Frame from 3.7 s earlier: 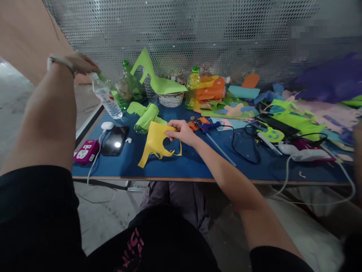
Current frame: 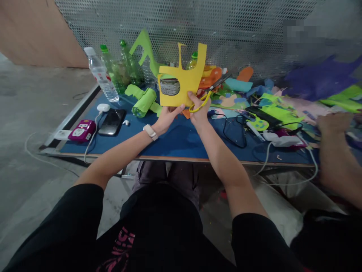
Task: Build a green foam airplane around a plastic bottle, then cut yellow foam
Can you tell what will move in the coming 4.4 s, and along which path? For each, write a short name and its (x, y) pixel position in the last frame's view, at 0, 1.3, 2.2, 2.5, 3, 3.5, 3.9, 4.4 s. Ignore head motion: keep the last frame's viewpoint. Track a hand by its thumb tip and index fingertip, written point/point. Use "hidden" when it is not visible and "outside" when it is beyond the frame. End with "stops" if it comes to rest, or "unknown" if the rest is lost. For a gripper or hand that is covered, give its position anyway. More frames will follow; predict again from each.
scissors with red and yellow handles: (208, 93) (186, 114) (176, 110) stops
yellow foam sheet with cutouts: (183, 80) (155, 72) (165, 80) (171, 76) (174, 76) stops
left hand: (190, 103)/(181, 107) (158, 78)/(161, 99) (175, 85)/(168, 101) (174, 86)/(169, 103) (172, 92)/(168, 108) (174, 92)/(169, 107) (175, 91)/(170, 107) (177, 90)/(170, 107)
right hand: (187, 85)/(194, 98) (166, 111)/(182, 112) (158, 107)/(175, 115) (159, 107)/(175, 116) (158, 106)/(175, 116) (161, 104)/(175, 116) stops

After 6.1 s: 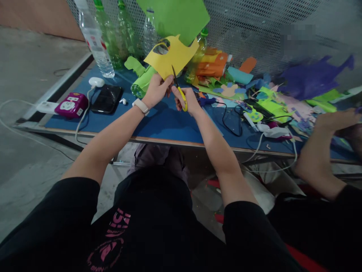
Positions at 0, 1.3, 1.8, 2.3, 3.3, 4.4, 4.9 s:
yellow foam sheet with cutouts: (173, 57) (191, 56) (188, 66) (192, 63) (193, 62) (194, 58) (170, 66)
left hand: (181, 69)/(170, 86) (179, 71)/(170, 80) (178, 62)/(169, 78) (173, 70)/(168, 82) (175, 65)/(167, 81) (182, 66)/(170, 81) (180, 64)/(169, 80)

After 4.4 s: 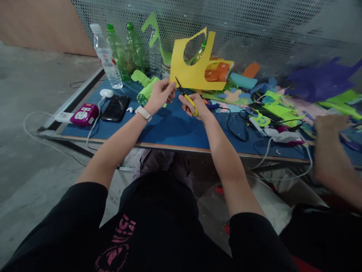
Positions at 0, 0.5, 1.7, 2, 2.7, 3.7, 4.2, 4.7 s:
scissors with red and yellow handles: (186, 97) (185, 96) (186, 95) (186, 94) (197, 83) (199, 82) (195, 84) (195, 85)
yellow foam sheet with cutouts: (195, 68) (173, 76) (160, 77) (160, 72) (169, 80) (174, 76) (169, 76) (168, 77)
left hand: (184, 76)/(174, 89) (182, 74)/(173, 88) (166, 70)/(174, 90) (175, 74)/(175, 90) (187, 84)/(177, 94) (156, 61)/(173, 80) unknown
right hand: (169, 92)/(184, 103) (169, 93)/(184, 103) (172, 89)/(184, 103) (174, 89)/(183, 106) (172, 80)/(181, 84) (179, 77)/(188, 86) (174, 83)/(184, 89) (174, 85)/(184, 90)

